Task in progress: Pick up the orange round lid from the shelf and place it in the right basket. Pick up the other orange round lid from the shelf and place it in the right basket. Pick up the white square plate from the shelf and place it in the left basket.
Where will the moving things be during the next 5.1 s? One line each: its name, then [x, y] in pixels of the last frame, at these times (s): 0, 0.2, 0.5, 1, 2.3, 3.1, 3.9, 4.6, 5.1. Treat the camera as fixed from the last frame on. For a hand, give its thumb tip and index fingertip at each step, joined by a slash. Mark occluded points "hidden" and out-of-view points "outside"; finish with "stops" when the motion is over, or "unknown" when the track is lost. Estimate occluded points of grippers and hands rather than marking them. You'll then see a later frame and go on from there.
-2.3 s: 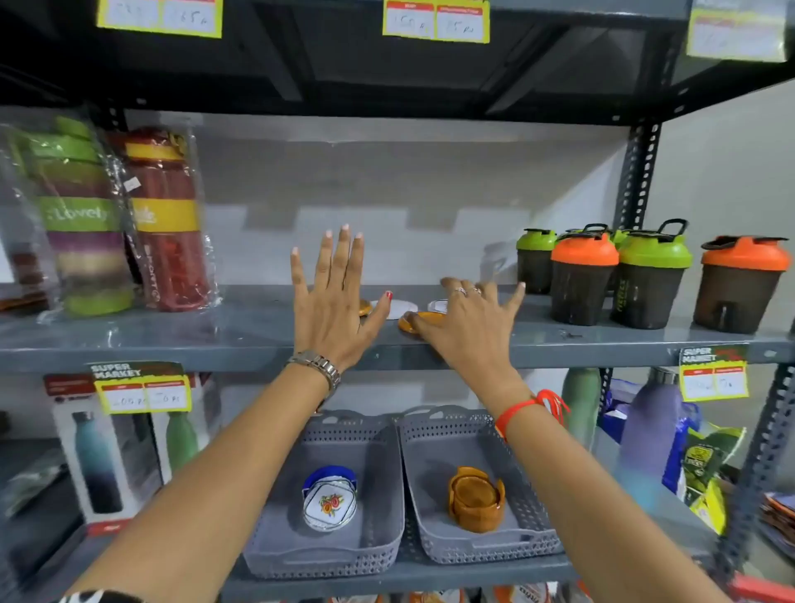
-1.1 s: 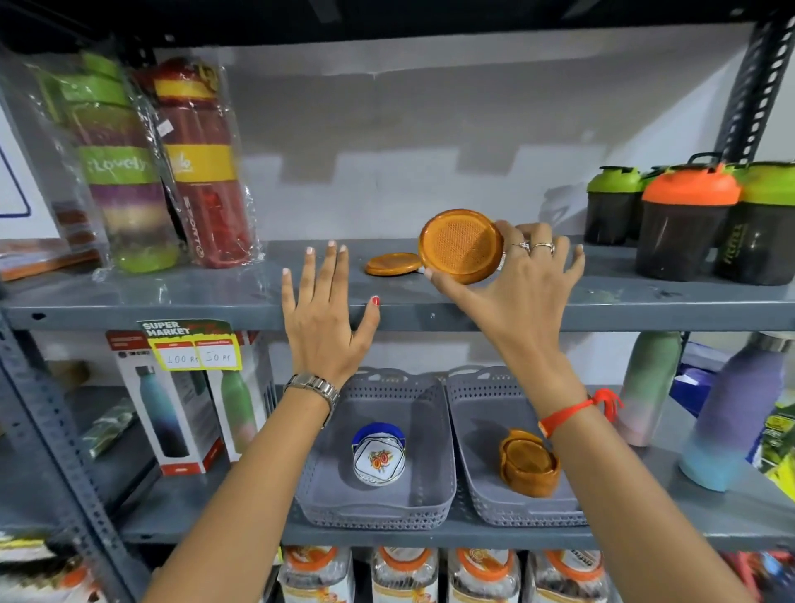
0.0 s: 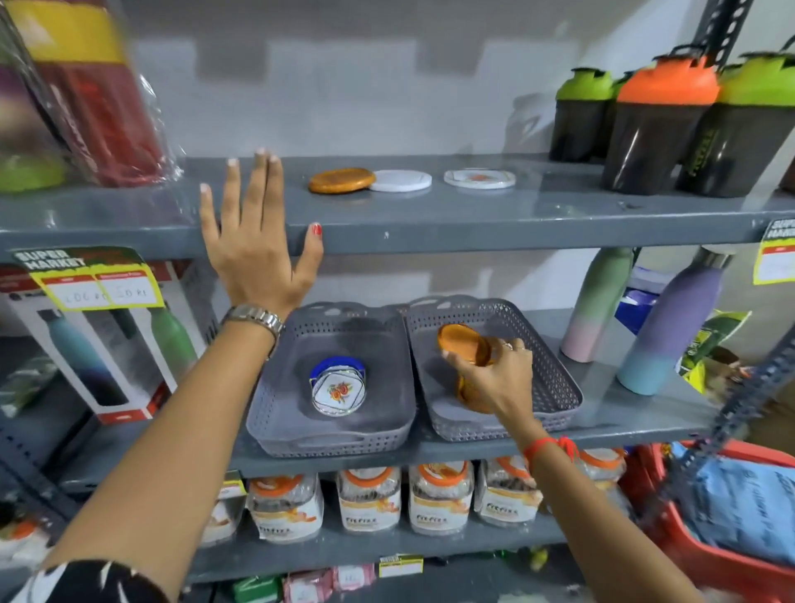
orange round lid: [462, 343] [484, 367] [478, 374] [477, 370] [477, 370] [477, 370] hidden hidden hidden
orange round lid: [342, 180] [342, 180] [342, 180] [342, 180] [358, 102] [413, 77] [480, 368] stops
right hand: [444, 351]/[476, 354] [464, 364]/[502, 371] [470, 381]/[501, 374] [469, 286]/[482, 284] [331, 127]/[401, 106] [373, 141]/[470, 96] [468, 372]/[505, 368] [458, 281]/[466, 276] [368, 177]/[417, 156]

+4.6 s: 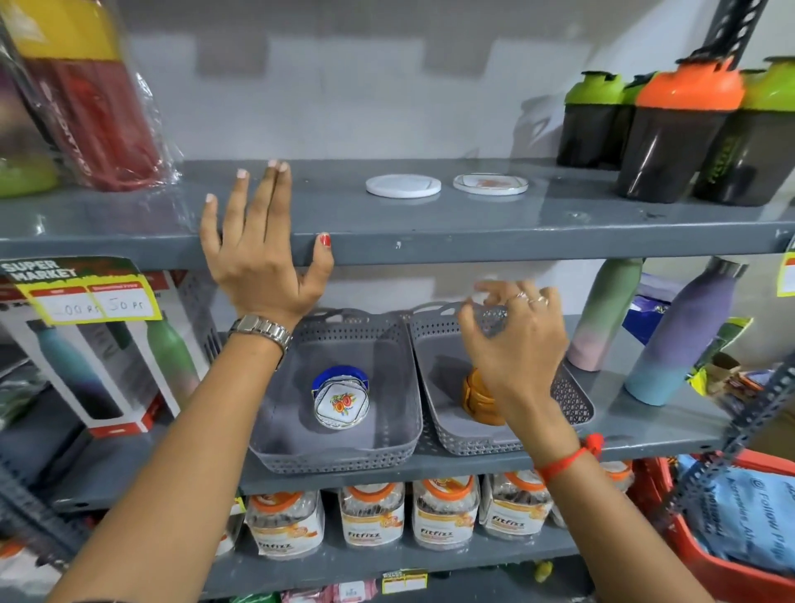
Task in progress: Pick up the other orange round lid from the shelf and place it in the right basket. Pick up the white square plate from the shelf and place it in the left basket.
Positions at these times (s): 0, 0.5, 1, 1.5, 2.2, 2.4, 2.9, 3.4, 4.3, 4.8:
white floral square plate: [402, 185] [398, 184] [396, 167] [409, 26] outside outside [381, 328] [338, 402] [341, 397] [331, 401]
right hand: [472, 292]/[480, 286] [377, 182]/[426, 160] [376, 181]/[434, 156] [358, 107]/[496, 16] [557, 37]/[401, 35] [547, 75]/[416, 64] [407, 331]/[374, 328] [360, 412]/[347, 409] [356, 402]/[351, 403] [396, 307]/[416, 278]

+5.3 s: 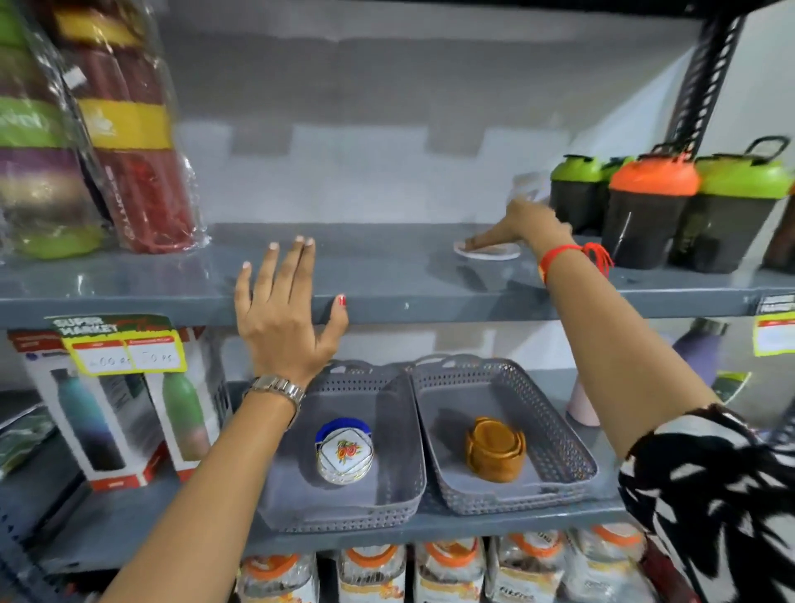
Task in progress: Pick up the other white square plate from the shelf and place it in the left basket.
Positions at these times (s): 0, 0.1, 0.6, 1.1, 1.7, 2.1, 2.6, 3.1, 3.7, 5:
white floral square plate: [487, 250] [486, 251] [470, 230] [427, 193] [382, 318] [363, 442] [339, 455] [342, 450] [342, 437] [345, 440]
left hand: [334, 286]/[303, 239] [333, 286]/[302, 239] [335, 286]/[304, 245] [338, 288]/[306, 248] [335, 273]/[308, 248] [336, 290]/[309, 245] [303, 397]/[266, 363] [286, 449]/[310, 467] [302, 433]/[343, 425] [427, 387]/[436, 396]
right hand: [461, 250]/[512, 222] [453, 251]/[511, 229] [444, 248]/[498, 221] [373, 241]/[492, 156] [361, 388]/[380, 296] [339, 467]/[372, 440] [322, 480]/[367, 432] [351, 400]/[359, 411] [371, 392]/[355, 420] [520, 404]/[518, 416]

